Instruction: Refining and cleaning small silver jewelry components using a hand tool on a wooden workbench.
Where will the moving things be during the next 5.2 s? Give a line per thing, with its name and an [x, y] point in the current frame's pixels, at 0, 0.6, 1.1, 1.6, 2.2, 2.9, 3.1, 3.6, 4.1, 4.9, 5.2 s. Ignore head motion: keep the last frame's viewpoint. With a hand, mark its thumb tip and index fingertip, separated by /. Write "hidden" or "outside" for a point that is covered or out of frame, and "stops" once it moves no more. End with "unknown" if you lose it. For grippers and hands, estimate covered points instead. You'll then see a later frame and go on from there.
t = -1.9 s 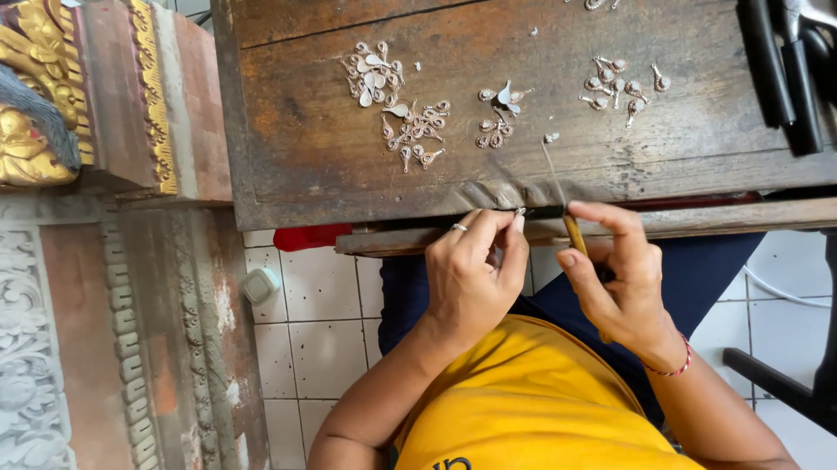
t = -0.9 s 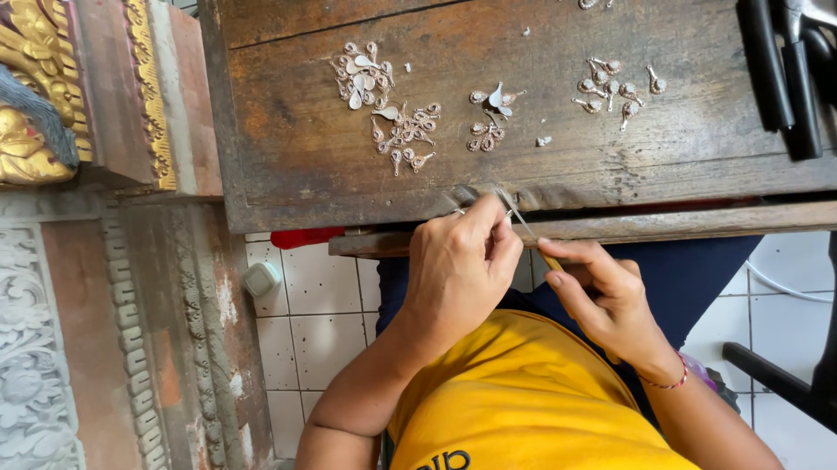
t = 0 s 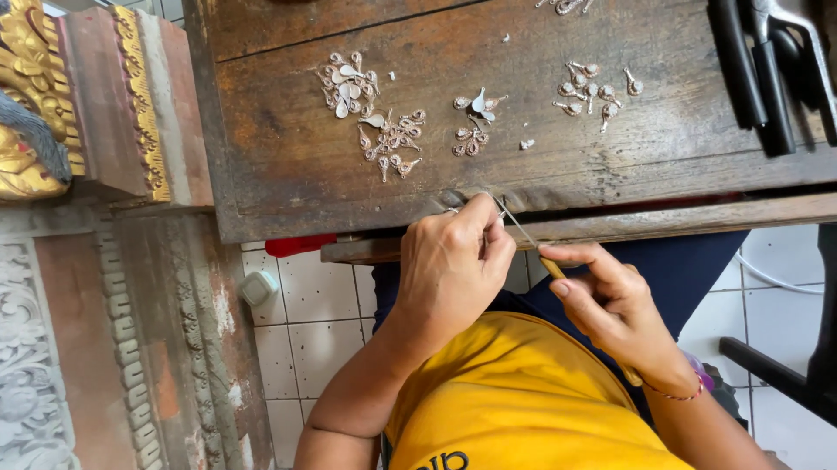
wooden-handled needle file: [552, 266] [571, 221] [585, 219] [610, 237] [738, 159] [774, 103] [773, 104] [769, 109] [775, 109] [565, 242] [554, 236]
silver teardrop jewelry piece: [501, 215] [530, 230] [536, 231] [553, 232] [514, 204] [512, 202] [520, 208] [513, 208] [507, 211] [507, 252] [498, 229]
left hand: [497, 227]/[487, 241] [523, 247]/[522, 252] [523, 239]/[529, 242] [551, 238]/[554, 227] [509, 213]/[521, 205] [508, 212]/[519, 189] [515, 219]/[522, 197] [506, 214]/[514, 194] [502, 213]/[509, 193] [505, 263]/[491, 243] [489, 240]/[491, 233]
right hand: [558, 287]/[540, 260] [536, 234]/[530, 207] [540, 231]/[539, 224] [557, 240]/[570, 233] [671, 156]/[696, 139] [710, 114]/[724, 100] [709, 114]/[721, 104] [708, 121]/[723, 107] [712, 119]/[725, 106] [534, 252]/[535, 252] [534, 256]/[561, 196]

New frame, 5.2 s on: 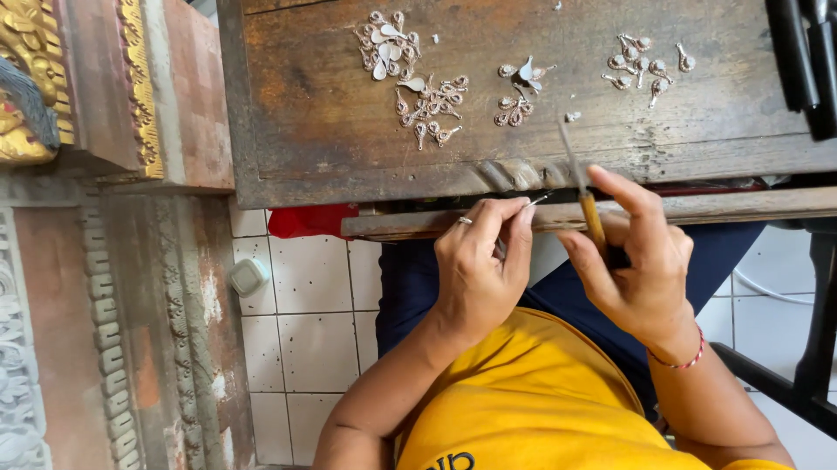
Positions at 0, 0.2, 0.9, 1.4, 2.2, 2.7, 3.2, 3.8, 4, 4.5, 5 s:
wooden-handled needle file: [590, 213] [575, 245] [561, 239] [564, 241] [560, 230] [560, 234] [555, 220] [552, 215] [570, 244] [566, 244] [630, 217]
silver teardrop jewelry piece: [536, 201] [531, 193] [532, 190] [532, 192] [533, 191] [533, 190] [530, 191] [532, 192] [532, 190] [532, 189] [561, 227]
left hand: [526, 212]/[528, 206] [527, 204]/[524, 208] [523, 203]/[524, 215] [523, 202]/[525, 217] [525, 201]/[523, 224] [525, 203]/[523, 225] [527, 201]/[522, 224] [526, 198]/[524, 221] [524, 201]/[523, 220] [522, 200]/[520, 223] [560, 236]/[551, 256]
right hand: [567, 233]/[599, 172] [570, 268]/[573, 228] [572, 282]/[566, 240] [577, 282]/[567, 241] [573, 269]/[561, 227] [573, 272]/[558, 232] [568, 257]/[559, 220] [571, 256]/[558, 222] [583, 289]/[566, 241] [578, 286]/[570, 244] [587, 225]/[584, 199]

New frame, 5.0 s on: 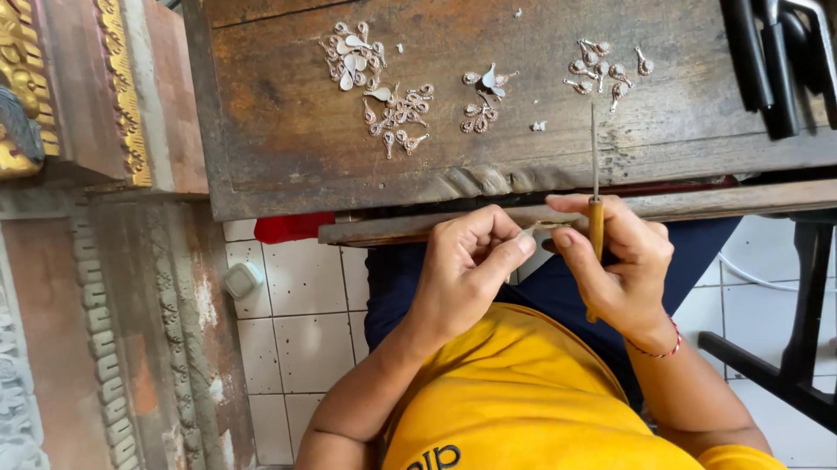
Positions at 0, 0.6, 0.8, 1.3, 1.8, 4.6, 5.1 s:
wooden-handled needle file: [596, 219] [611, 243] [607, 252] [596, 266] [614, 268] hidden hidden
silver teardrop jewelry piece: [530, 231] [548, 235] [546, 232] [548, 233] [557, 245] [458, 135] [461, 139]
left hand: [527, 241]/[519, 261] [540, 237]/[551, 235] [543, 233]/[556, 229] [546, 236]/[561, 222] [555, 250]/[560, 231] [461, 140]/[422, 103] [460, 140]/[427, 102]
right hand: [557, 228]/[553, 203] [563, 238]/[565, 233] [559, 241]/[562, 237] [569, 245]/[562, 243] [578, 247]/[574, 242] unknown

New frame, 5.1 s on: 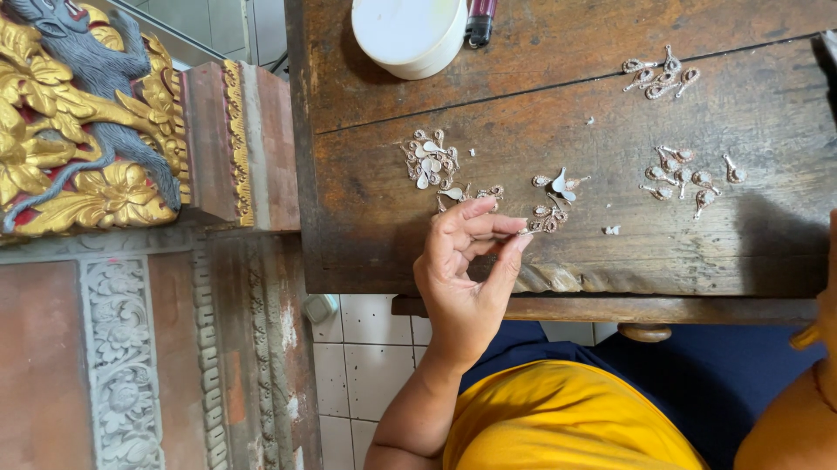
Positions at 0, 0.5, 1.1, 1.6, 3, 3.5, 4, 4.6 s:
wooden-handled needle file: hidden [806, 334] outside outside [672, 356] [652, 326] [624, 322] [593, 304]
silver teardrop jewelry piece: [524, 231] [562, 225] hidden hidden [560, 202] stops
silver teardrop jewelry piece: [663, 192] [663, 192] [663, 192] [663, 192] [582, 328] [592, 341] [557, 289] [557, 290]
left hand: [523, 237]/[491, 206] [557, 230]/[547, 206] [675, 196]/[667, 191] [624, 204]/[636, 191] [575, 330]/[578, 308] [590, 350]/[583, 339] [555, 290]/[556, 291] [557, 288]/[564, 298]

